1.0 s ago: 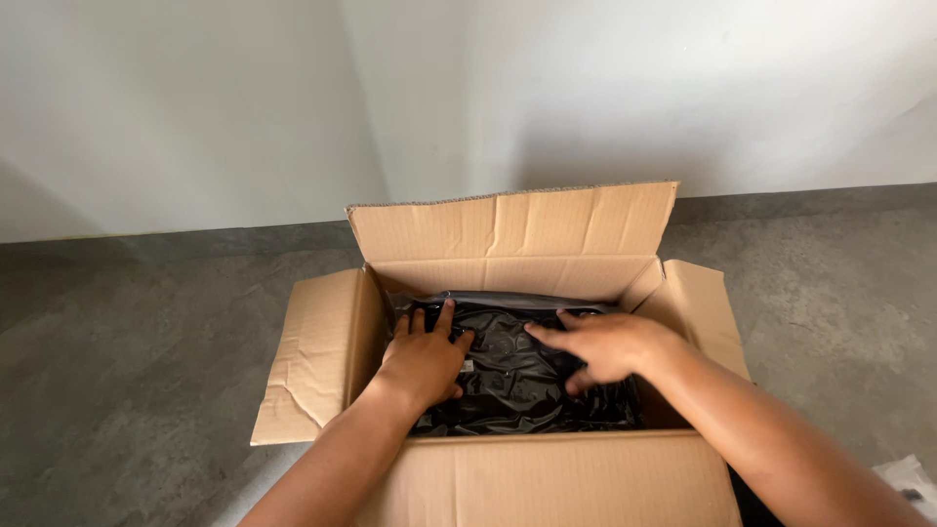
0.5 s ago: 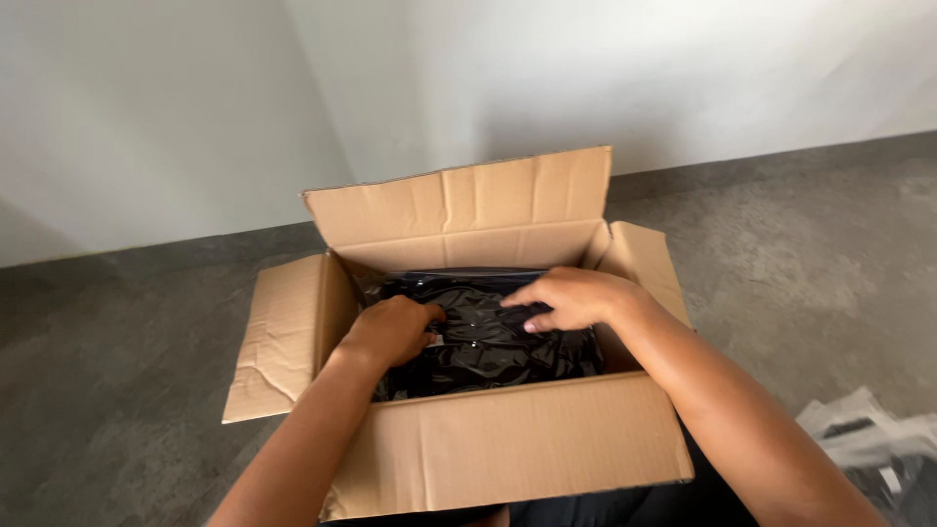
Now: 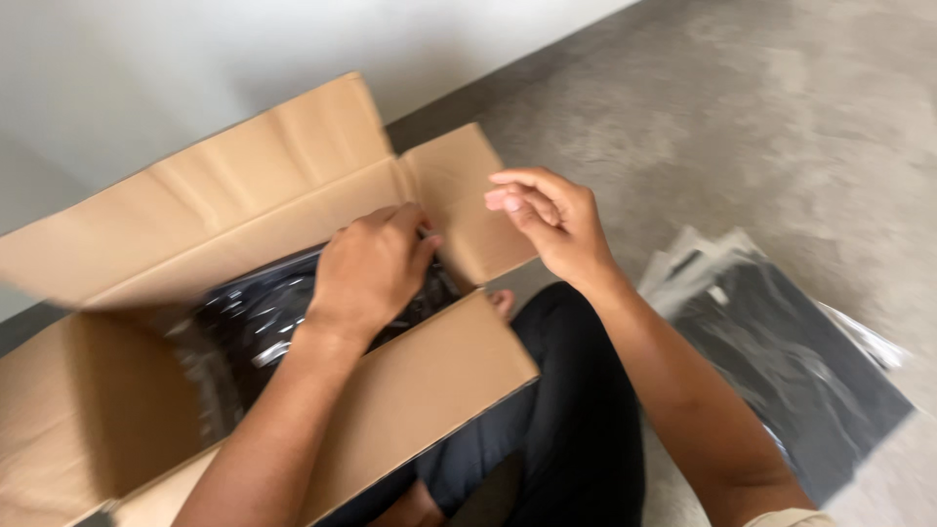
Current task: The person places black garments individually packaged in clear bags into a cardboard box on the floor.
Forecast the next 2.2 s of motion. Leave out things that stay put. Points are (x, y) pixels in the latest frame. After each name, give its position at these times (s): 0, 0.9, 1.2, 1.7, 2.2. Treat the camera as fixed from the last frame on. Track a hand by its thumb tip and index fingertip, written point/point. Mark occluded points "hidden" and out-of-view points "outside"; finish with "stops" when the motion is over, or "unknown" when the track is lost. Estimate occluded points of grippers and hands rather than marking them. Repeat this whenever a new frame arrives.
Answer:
black garment in clear bag: (776, 378) (788, 369) (785, 373) (794, 375) (806, 377)
left hand: (431, 244)/(425, 230) (702, 310)/(680, 284) (682, 303)/(680, 296) (724, 297)/(692, 298) (706, 297)/(713, 292)
right hand: (504, 205)/(493, 178) (858, 453)/(874, 470) (856, 454)/(887, 468) (881, 442)/(891, 447) (905, 434)/(915, 430)

